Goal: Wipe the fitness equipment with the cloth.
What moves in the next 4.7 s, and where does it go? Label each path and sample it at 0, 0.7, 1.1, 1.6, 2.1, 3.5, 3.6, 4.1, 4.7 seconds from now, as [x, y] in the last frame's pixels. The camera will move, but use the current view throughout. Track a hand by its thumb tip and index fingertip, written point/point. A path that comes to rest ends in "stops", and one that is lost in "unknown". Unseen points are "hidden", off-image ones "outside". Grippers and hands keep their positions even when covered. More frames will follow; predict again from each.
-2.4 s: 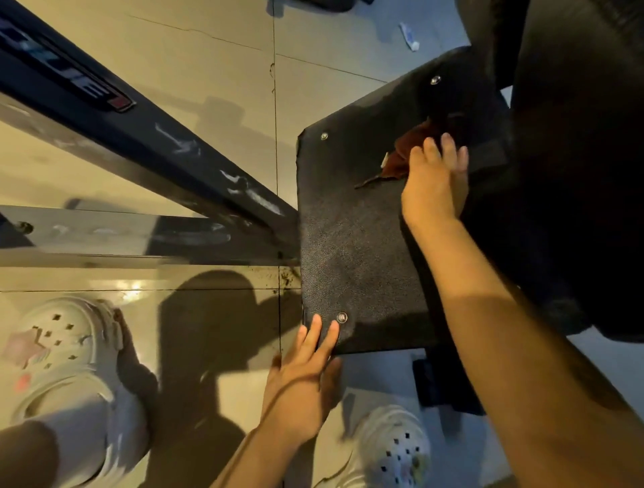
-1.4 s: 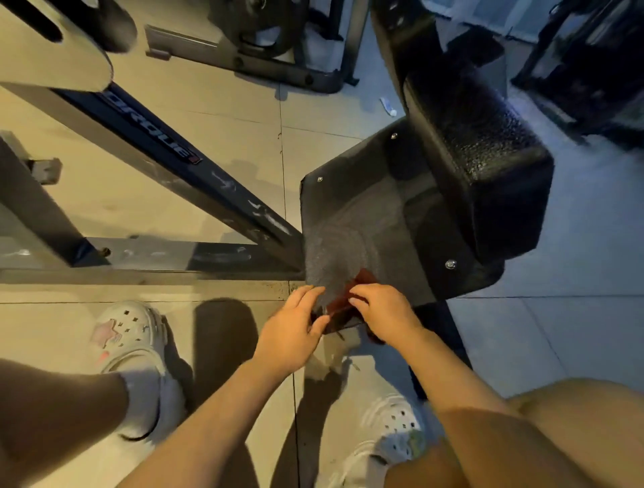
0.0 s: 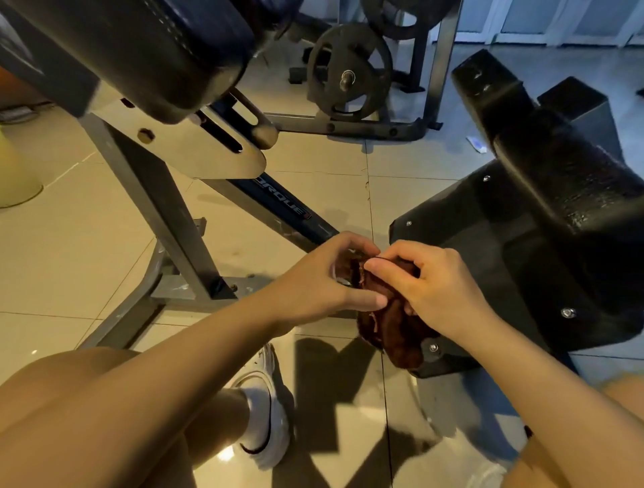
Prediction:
reddish-brown cloth: [390, 315] [352, 276] [354, 259] [404, 284] [332, 237] [358, 256] [331, 235] [374, 265] [333, 244]
left hand: [389, 298]/[381, 253] [309, 228]/[316, 219] [322, 210]/[318, 195] [320, 236]/[335, 215] [307, 210]/[294, 196] [306, 204]/[308, 188] stops
right hand: [369, 258]/[368, 268] [384, 260]/[390, 252] [369, 195]/[363, 180] [420, 235]/[412, 231] [342, 228]/[343, 219] [353, 247]/[362, 239] [323, 225]/[331, 214] [374, 269]/[383, 255] [321, 246]/[331, 227]

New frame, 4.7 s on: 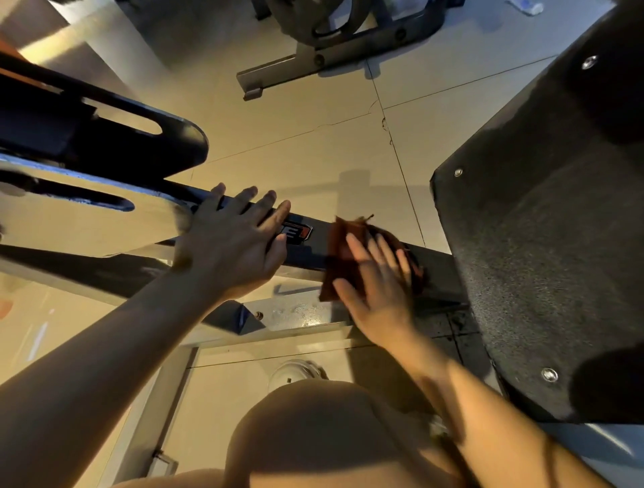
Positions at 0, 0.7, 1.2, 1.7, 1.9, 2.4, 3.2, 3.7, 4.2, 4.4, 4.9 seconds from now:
reddish-brown cloth: [357, 260] [326, 252] [398, 260] [399, 264] [427, 269] [250, 230] [284, 241] [372, 264] [224, 230] [278, 242] [315, 248]
left hand: [289, 229]/[288, 190] [291, 235]/[289, 190] [293, 235]/[290, 186] [289, 245]/[288, 216] [278, 303]/[286, 255] [219, 294]/[178, 233] [234, 300]/[193, 234] [221, 297]/[184, 235] [158, 298]/[127, 242] [161, 307]/[123, 252] [175, 311]/[125, 247]
right hand: [339, 272]/[348, 233] [297, 273]/[312, 223] [373, 281]/[379, 238] [382, 282]/[384, 240] [413, 295]/[423, 254] [225, 264]/[218, 203] [259, 275]/[259, 211] [359, 293]/[361, 242] [193, 259]/[194, 198] [265, 266]/[268, 206] [281, 273]/[293, 222]

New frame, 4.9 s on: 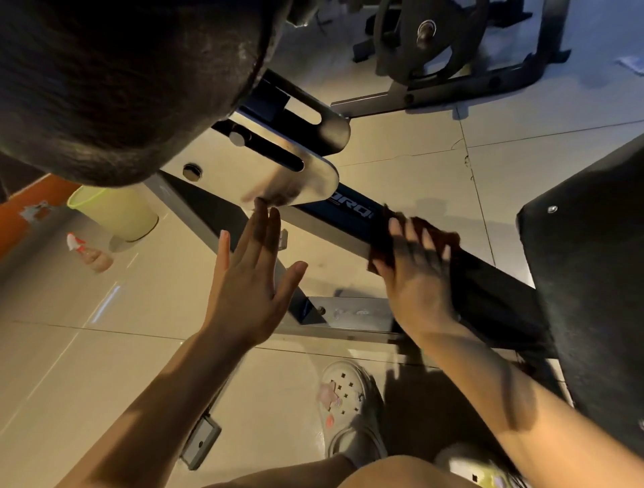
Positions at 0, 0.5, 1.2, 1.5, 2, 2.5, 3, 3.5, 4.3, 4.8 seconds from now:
reddish-brown cloth: [413, 241] [403, 244] [417, 244] [442, 258] [440, 259] [483, 283] [449, 280] [478, 332] [398, 248] [505, 306]
left hand: [305, 258]/[275, 204] [306, 273]/[295, 219] [360, 282]/[349, 229] [356, 282]/[346, 227] [362, 282]/[349, 229] [361, 279]/[346, 227] [384, 311]/[446, 278] [453, 302]/[462, 281] [363, 243]/[354, 222] [374, 274]/[371, 227]
right hand: [378, 257]/[395, 216] [377, 266]/[391, 225] [391, 263]/[400, 228] [411, 274]/[429, 227] [417, 278]/[425, 244] [463, 298]/[478, 265] [441, 284]/[430, 261] [461, 301]/[458, 261] [395, 260]/[402, 232] [493, 310]/[520, 295]

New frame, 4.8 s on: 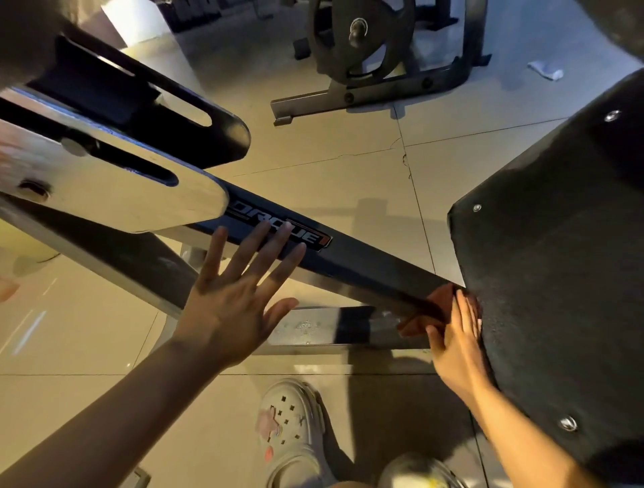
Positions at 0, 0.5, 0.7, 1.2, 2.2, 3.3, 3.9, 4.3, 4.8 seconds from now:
reddish-brown cloth: [438, 310] [357, 285] [428, 314] [299, 252] [340, 265] [416, 296] outside hidden hidden
left hand: [294, 295]/[290, 241] [287, 284]/[286, 233] [288, 285]/[289, 235] [220, 270]/[219, 223] [206, 288]/[184, 221] [226, 291]/[224, 234] [232, 442]/[226, 442] unknown
right hand: [426, 315]/[451, 297] [355, 295]/[359, 265] [424, 317]/[441, 287] [268, 261]/[280, 208] [306, 281]/[321, 226] [396, 299]/[410, 278] [238, 477]/[216, 397] unknown

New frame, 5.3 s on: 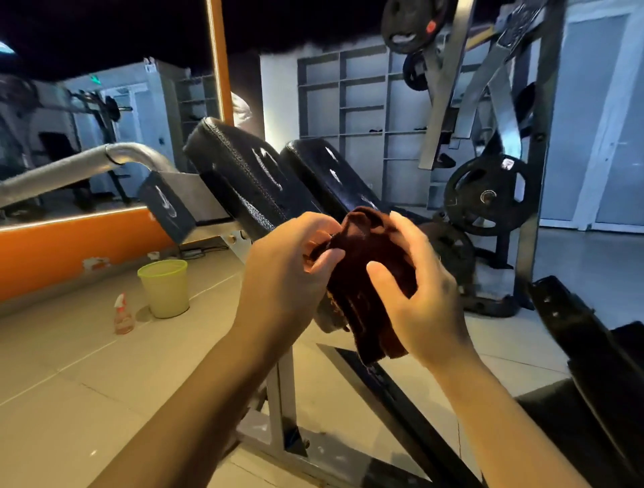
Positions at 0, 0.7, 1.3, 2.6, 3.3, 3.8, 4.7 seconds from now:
reddish-brown cloth: [362, 277] [232, 155] [309, 218] [230, 149] [277, 176] [306, 236] [323, 231]
left hand: [343, 251]/[341, 230] [226, 209]/[180, 165] [226, 227]/[181, 188] [224, 233]/[190, 196] [213, 230]/[193, 205] [215, 223]/[192, 201] [221, 221]/[198, 202]
right hand: [372, 259]/[385, 213] [229, 154]/[219, 118] [313, 238]/[304, 201] [220, 137]/[210, 112] [283, 179]/[263, 173] [298, 240]/[281, 211] [325, 245]/[313, 217]

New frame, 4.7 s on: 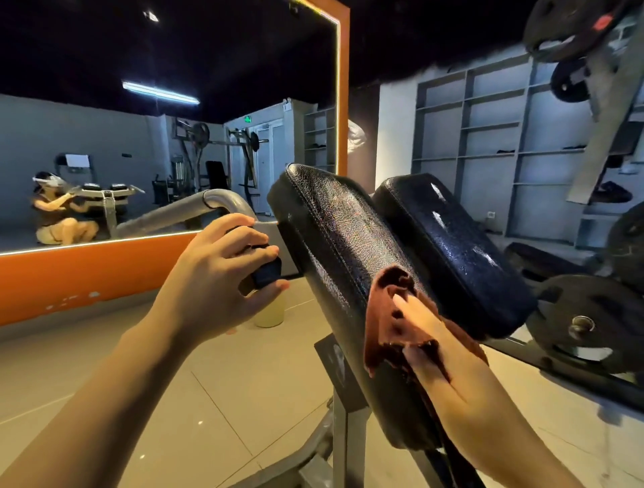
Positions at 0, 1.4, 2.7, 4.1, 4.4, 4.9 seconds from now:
reddish-brown cloth: [401, 320] [399, 235] [301, 198] [284, 209] [365, 334] [291, 210]
left hand: [286, 279]/[269, 253] [282, 278]/[272, 251] [276, 282]/[277, 255] [272, 277]/[274, 257] [275, 287]/[276, 260] [274, 278]/[275, 259]
right hand: [401, 340]/[387, 299] [387, 200]/[382, 194] [306, 222]/[301, 194] [287, 223]/[291, 219] [366, 374]/[354, 357] [297, 233]/[293, 223]

